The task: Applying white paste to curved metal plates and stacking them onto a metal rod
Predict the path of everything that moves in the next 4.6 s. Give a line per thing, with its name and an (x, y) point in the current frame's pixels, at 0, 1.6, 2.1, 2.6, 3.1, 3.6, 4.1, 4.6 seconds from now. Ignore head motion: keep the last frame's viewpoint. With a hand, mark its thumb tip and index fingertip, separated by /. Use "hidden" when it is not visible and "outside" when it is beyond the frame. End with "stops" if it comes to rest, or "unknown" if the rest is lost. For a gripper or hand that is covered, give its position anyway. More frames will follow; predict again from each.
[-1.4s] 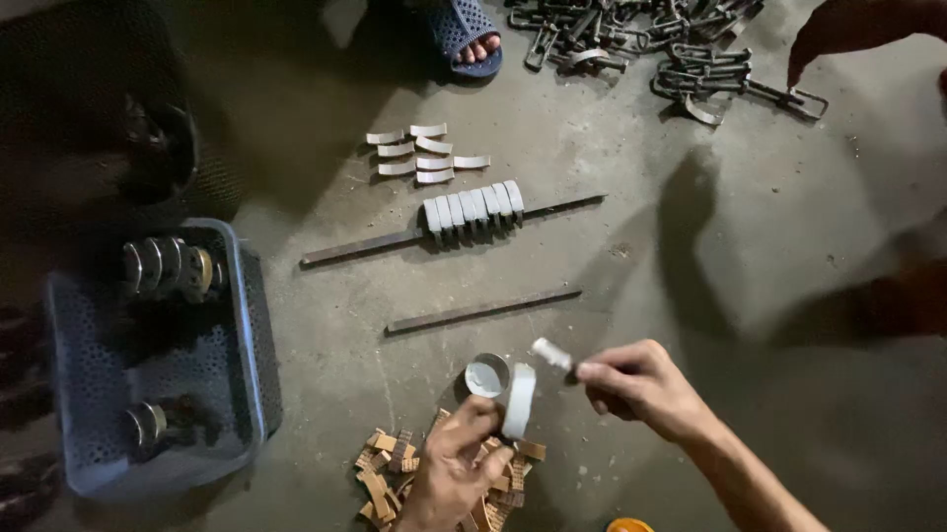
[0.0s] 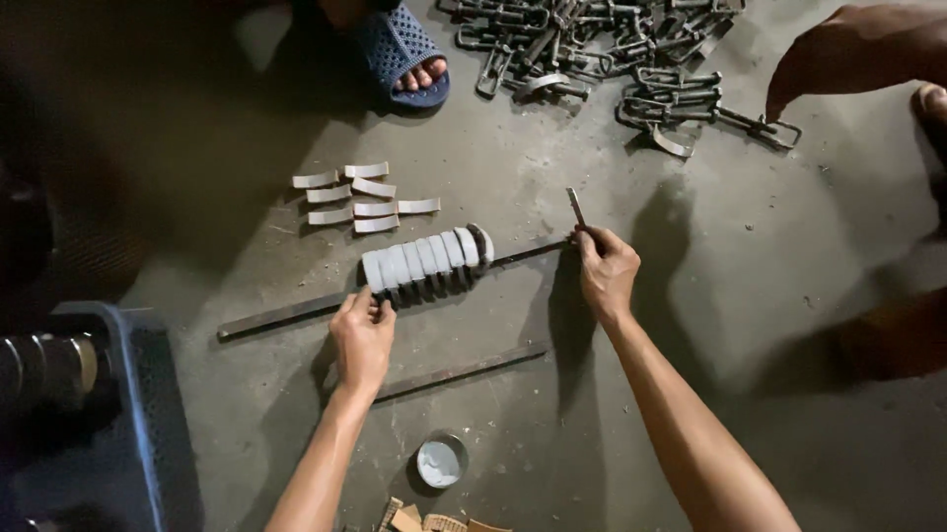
small metal spatula: (577, 211) (492, 497) (473, 457) outside outside (497, 530) (553, 449) (532, 489)
curved metal plate: (373, 273) (443, 262) stops
curved metal plate: hidden outside (307, 493) outside outside outside outside (432, 263)
row of white-coated curved plates: (434, 257) (503, 248) stops
left hand: (385, 308)/(373, 288) (15, 431)/(2, 443) (329, 528)/(323, 506) outside outside outside outside (440, 293)/(429, 278)
right hand: (580, 236)/(578, 230) (522, 510)/(515, 484) (495, 485)/(489, 485) outside outside outside (569, 479)/(553, 485) (546, 509)/(535, 511)

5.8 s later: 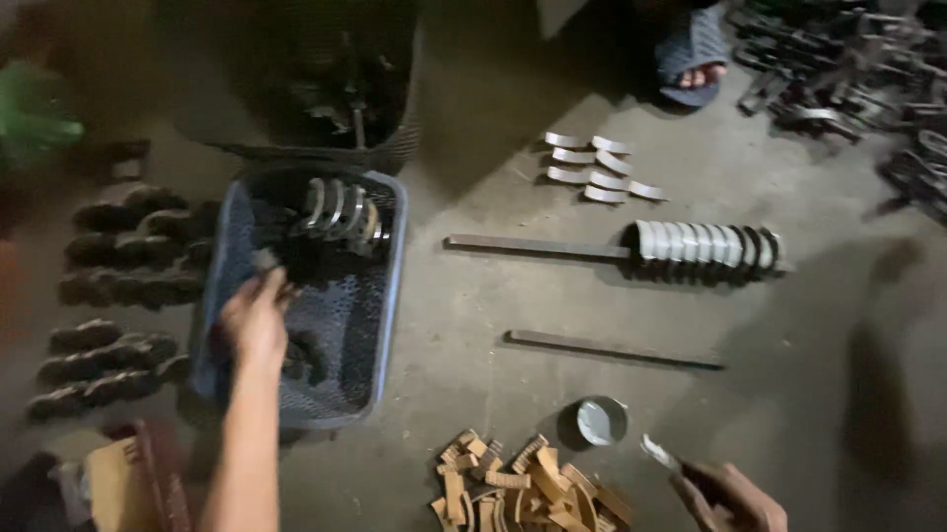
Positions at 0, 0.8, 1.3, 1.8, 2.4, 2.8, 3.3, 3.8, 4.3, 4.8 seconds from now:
small metal spatula: (670, 463) (732, 479) (732, 479) (733, 492) (722, 468) (736, 467) (697, 471) (706, 480) (709, 455) (696, 436)
curved metal plate: (266, 267) (691, 435) (687, 439) (693, 455) (693, 482) (683, 451) (684, 443) (683, 448) (680, 476) (616, 236)
left hand: (276, 283)/(274, 289) (689, 499)/(671, 475) (679, 504)/(673, 477) (674, 512)/(662, 490) (641, 516)/(657, 496) (662, 505)/(663, 477) (676, 502)/(665, 487) (668, 506)/(661, 488) (637, 513)/(649, 491) (607, 270)/(604, 257)
right hand: (681, 480)/(682, 472) (756, 504)/(737, 504) (758, 507)/(743, 501) (751, 513)/(746, 514) (746, 494)/(733, 495) (760, 490)/(738, 493) (719, 494)/(705, 492) (728, 502)/(723, 501) (728, 475)/(719, 490) (709, 461)/(688, 468)

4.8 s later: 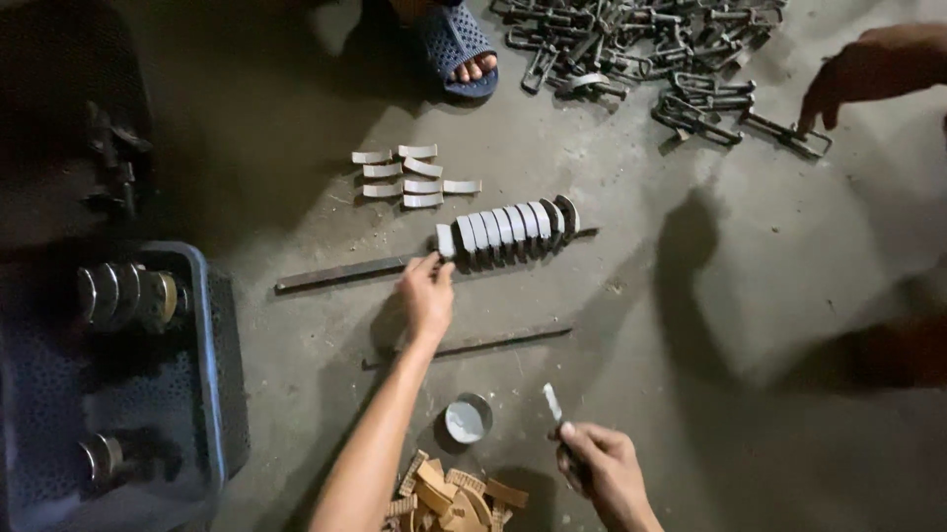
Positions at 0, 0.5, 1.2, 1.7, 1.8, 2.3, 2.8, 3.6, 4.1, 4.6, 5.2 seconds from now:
small metal spatula: (556, 409) (545, 415) (500, 397) (497, 423) (499, 423) (497, 417) (494, 405) (492, 419) (503, 472) (505, 473) (505, 496)
curved metal plate: hidden hidden hidden hidden hidden hidden hidden (233, 503) (450, 453) (444, 467) (470, 480)
small round cup of white paste: (468, 418) (468, 418) (488, 412) (479, 411) (477, 406) (469, 405) stops
left hand: (450, 273)/(445, 261) (471, 379)/(454, 318) (458, 417)/(478, 364) (475, 423)/(467, 367) (479, 427)/(458, 363) (425, 444)/(411, 402) (137, 366)/(129, 386) (246, 498)/(254, 483) (467, 502)/(467, 480) (462, 517)/(460, 472) (480, 530)/(476, 508)
right hand: (570, 429)/(556, 442) (554, 433)/(548, 413) (515, 416)/(518, 416) (513, 430)/(514, 432) (518, 427)/(512, 428) (512, 436)/(513, 420) (518, 426)/(516, 406) (508, 432)/(506, 416) (522, 494)/(515, 491) (529, 499)/(524, 490) (531, 513)/(526, 506)

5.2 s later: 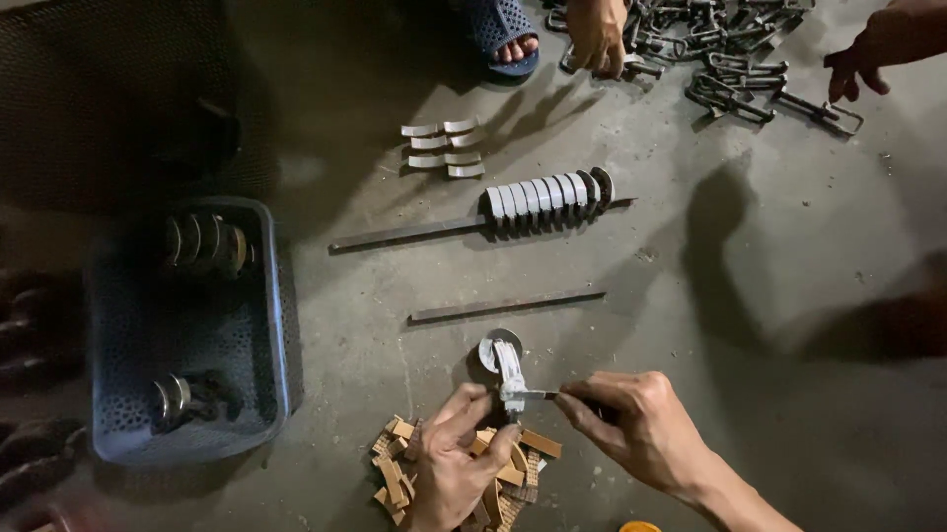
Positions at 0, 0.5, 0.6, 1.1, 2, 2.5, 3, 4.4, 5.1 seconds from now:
small metal spatula: (540, 395) (551, 377) (551, 375) (571, 376) (542, 362) (550, 376) (550, 348) (554, 393) (568, 375)
curved metal plate: (511, 375) (526, 401) (527, 402) (460, 242) (484, 203) stops
curved metal plate: hidden hidden hidden hidden hidden (142, 305) (364, 386) (522, 381) (538, 402)
left hand: (516, 430)/(512, 414) (512, 451)/(520, 426) (514, 452)/(518, 427) (465, 276)/(464, 261) (186, 345)/(179, 349) (171, 309)/(165, 310) (384, 401)/(373, 375) (528, 440)/(519, 424) (531, 453)/(534, 436)
right hand: (563, 407)/(558, 404) (571, 393)/(566, 397) (574, 392)/(568, 396) (589, 398)/(579, 395) (554, 379)/(555, 374) (549, 385)/(550, 381) (568, 369)/(564, 355) (574, 411)/(572, 412) (592, 387)/(584, 395)

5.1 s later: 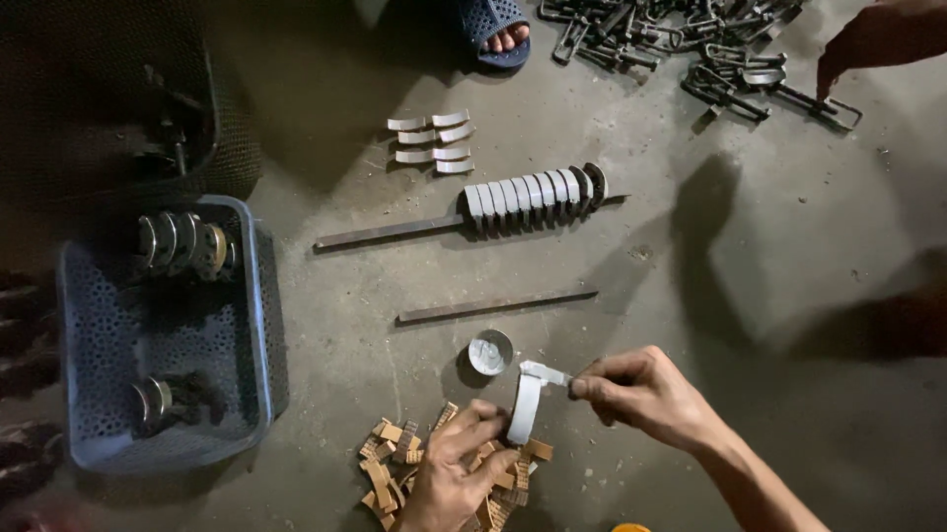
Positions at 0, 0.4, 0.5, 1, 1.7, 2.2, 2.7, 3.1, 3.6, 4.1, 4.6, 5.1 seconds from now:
small metal spatula: (556, 377) (560, 307) (561, 317) (549, 349) (550, 374) (539, 362) (551, 347) (552, 355) (557, 380) (554, 354) (599, 296) (572, 369)
curved metal plate: (524, 406) (498, 344) (465, 294) (451, 197) (467, 200) stops
curved metal plate: hidden hidden hidden hidden (123, 325) (158, 303) (503, 339) (529, 354) (537, 355) (540, 361) (523, 332) (452, 197)
left hand: (517, 456)/(521, 438) (492, 394)/(492, 372) (469, 333)/(461, 309) (460, 232)/(452, 220) (168, 318)/(155, 329) (192, 340)/(188, 326) (518, 385)/(516, 366) (530, 400)/(527, 383) (535, 405)/(531, 391) (530, 409)/(526, 393) (506, 380)/(509, 361) (457, 230)/(448, 218)
right hand: (580, 389)/(572, 397) (578, 346)/(574, 321) (578, 353)/(572, 331) (569, 382)/(564, 367) (564, 388)/(562, 379) (553, 383)/(555, 369) (571, 360)/(559, 365) (570, 372)/(561, 371) (578, 392)/(573, 389) (574, 369)/(570, 366) (617, 320)/(602, 327) (589, 384)/(578, 387)

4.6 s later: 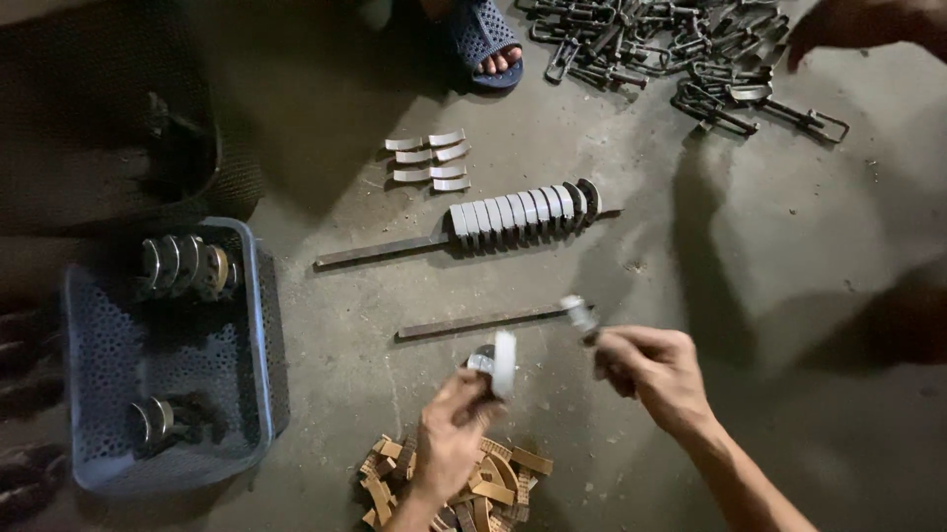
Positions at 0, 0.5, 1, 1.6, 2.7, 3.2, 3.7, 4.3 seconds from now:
small metal spatula: (584, 322) (562, 393) (559, 375) (536, 390) (513, 396) (511, 378) (479, 402) (520, 396)
curved metal plate: (503, 364) (443, 227) stops
curved tan lining strip: hidden hidden hidden hidden (468, 407) (480, 410) (498, 459) (480, 397)
left hand: (495, 405)/(497, 385) (449, 252)/(441, 241) (465, 400)/(477, 395) (429, 445)/(462, 415) (471, 446)/(451, 440) (479, 446)/(454, 438) (496, 432)/(502, 406) (482, 434)/(464, 420)
right hand: (602, 346)/(588, 353) (579, 409)/(568, 411) (572, 393)/(563, 397) (551, 415)/(543, 409) (529, 420)/(523, 418) (539, 406)/(534, 400) (504, 435)/(488, 408) (535, 420)/(522, 415)

